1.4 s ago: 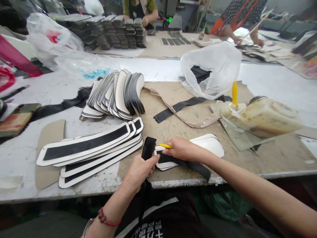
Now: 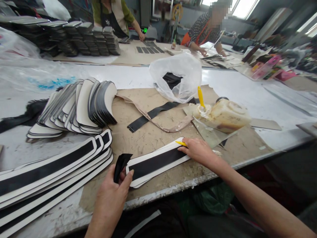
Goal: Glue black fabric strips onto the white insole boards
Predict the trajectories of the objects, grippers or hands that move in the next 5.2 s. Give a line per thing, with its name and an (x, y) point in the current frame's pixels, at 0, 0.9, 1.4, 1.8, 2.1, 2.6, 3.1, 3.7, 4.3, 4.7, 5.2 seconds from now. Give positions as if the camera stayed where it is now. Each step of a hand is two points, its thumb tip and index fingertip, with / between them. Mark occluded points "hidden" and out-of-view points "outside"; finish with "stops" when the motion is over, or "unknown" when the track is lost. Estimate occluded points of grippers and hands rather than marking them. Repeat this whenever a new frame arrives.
yellow-handled glue brush: (184, 144) (188, 143) (209, 146) (205, 154) (205, 171) (197, 168) (190, 171) (187, 172) (189, 173) (188, 165) (186, 174)
bunch of black fabric strips: (120, 171) (114, 174) (91, 183) (79, 196) (64, 208) (64, 208) (57, 215) (53, 217) (68, 204) (64, 210) (66, 204)
black fabric strip: (157, 162) (158, 163) (151, 165) (145, 173) (138, 183) (134, 180) (136, 179) (131, 182) (136, 184) (139, 178) (131, 184)
white insole board: (157, 162) (158, 164) (148, 172) (135, 187) (120, 209) (118, 200) (115, 201) (114, 202) (123, 200) (125, 193) (120, 197)
left hand: (133, 170)/(125, 173) (133, 171)/(124, 172) (117, 179)/(110, 179) (104, 193)/(98, 201) (90, 207)/(90, 207) (86, 199)/(91, 201) (80, 206)/(88, 201) (77, 206)/(89, 191) (87, 202)/(95, 188) (76, 201)/(93, 198) (90, 201)/(94, 188)
right hand: (180, 148)/(183, 146) (183, 148)/(189, 145) (195, 141)/(201, 151) (186, 152)/(198, 158) (189, 153)/(196, 158) (176, 158)/(189, 164) (171, 160)/(185, 167) (171, 158)/(181, 169) (175, 160)/(179, 163) (172, 155)/(179, 163) (170, 160)/(179, 166)

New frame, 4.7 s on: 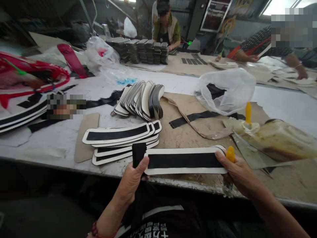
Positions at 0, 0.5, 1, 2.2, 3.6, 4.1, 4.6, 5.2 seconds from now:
yellow-handled glue brush: (229, 167) (229, 171) (229, 169) (228, 175) (230, 175) (233, 176) (236, 176) (212, 172)
bunch of black fabric strips: (139, 159) (136, 157) (135, 162) (140, 164) (133, 161) (137, 156) (141, 158) (120, 156)
black fabric strip: (184, 161) (178, 162) (182, 162) (181, 165) (178, 165) (182, 164) (188, 166) (171, 159)
white insole board: (184, 161) (178, 163) (182, 162) (181, 165) (178, 165) (182, 164) (188, 167) (171, 159)
left hand: (148, 155)/(150, 161) (150, 161)/(148, 156) (149, 160)/(147, 163) (147, 159)/(146, 155) (150, 161)/(144, 161) (154, 157)/(148, 159) (155, 159)/(152, 159) (132, 158)/(135, 151)
right hand: (215, 153)/(218, 163) (217, 155)/(221, 165) (212, 158)/(219, 167) (208, 163)/(223, 178) (212, 162)/(219, 172) (220, 158)/(221, 167) (220, 163)/(225, 172) (203, 148)/(209, 161)

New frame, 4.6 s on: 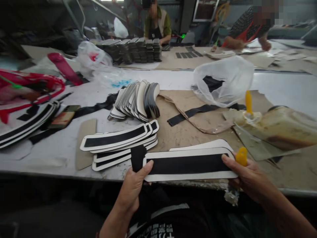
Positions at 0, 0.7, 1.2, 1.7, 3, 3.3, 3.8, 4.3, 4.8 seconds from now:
yellow-handled glue brush: (237, 171) (212, 169) (215, 134) (257, 147) (244, 149) (247, 151) (196, 159) (229, 157) (209, 173)
bunch of black fabric strips: (138, 161) (117, 161) hidden hidden (163, 156) (163, 156) (162, 157) (153, 157) (180, 173)
black fabric strip: (187, 165) (168, 159) (143, 143) (125, 132) stops
white insole board: (187, 165) (168, 160) (142, 144) (125, 133) stops
left hand: (152, 161)/(150, 161) (128, 162)/(133, 154) unknown
right hand: (220, 159)/(226, 167) (200, 145)/(208, 158) (204, 112)/(199, 126) (265, 128)/(242, 139) (237, 145)/(236, 147) (239, 148)/(235, 147) (198, 153)/(198, 156) (240, 148)/(234, 153) (187, 167)/(193, 175)

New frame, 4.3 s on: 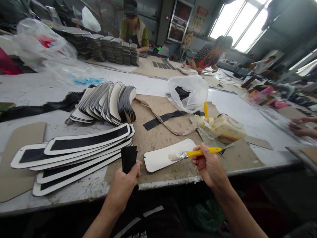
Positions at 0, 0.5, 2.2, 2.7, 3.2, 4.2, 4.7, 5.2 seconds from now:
yellow-handled glue brush: (195, 153) (180, 169) (201, 155) (175, 150) (158, 146) (156, 146) (157, 146) (196, 148)
bunch of black fabric strips: (129, 163) (157, 173) hidden (139, 151) (138, 150) (140, 146) stops
black fabric strip: hidden hidden (192, 160) (179, 162) (170, 158) (172, 158) (171, 159) (171, 154)
left hand: (143, 161)/(142, 166) (172, 174)/(173, 193) unknown
right hand: (202, 145)/(199, 150) (162, 167)/(168, 173) (190, 157)/(187, 159) (168, 155)/(174, 160) (155, 153)/(161, 156) (155, 153)/(157, 153) (158, 156)/(160, 153) (191, 151)/(195, 153)

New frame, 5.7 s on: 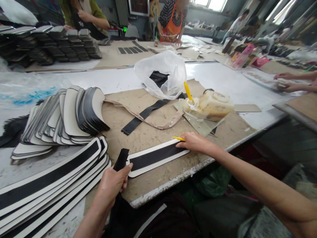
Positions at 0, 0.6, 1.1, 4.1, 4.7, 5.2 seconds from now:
yellow-handled glue brush: (182, 139) (180, 139) (185, 136) (206, 162) (185, 191) (185, 171)
bunch of black fabric strips: (121, 163) (122, 162) (121, 163) (89, 193) (122, 226) (30, 225)
black fabric strip: (157, 156) (156, 156) (157, 156) (147, 155) (129, 184) (131, 179)
white insole board: (157, 157) (157, 157) (157, 157) (147, 156) (133, 179) (136, 174)
left hand: (134, 163)/(126, 175) (134, 162)/(127, 178) (134, 162)/(127, 180) (103, 185)/(119, 180) (106, 181)/(108, 182) (52, 198)/(58, 209)
right hand: (177, 145)/(183, 143) (177, 145)/(182, 143) (181, 143)/(188, 141) (185, 148)/(191, 157) (168, 176)/(181, 187) (168, 163)/(177, 171)

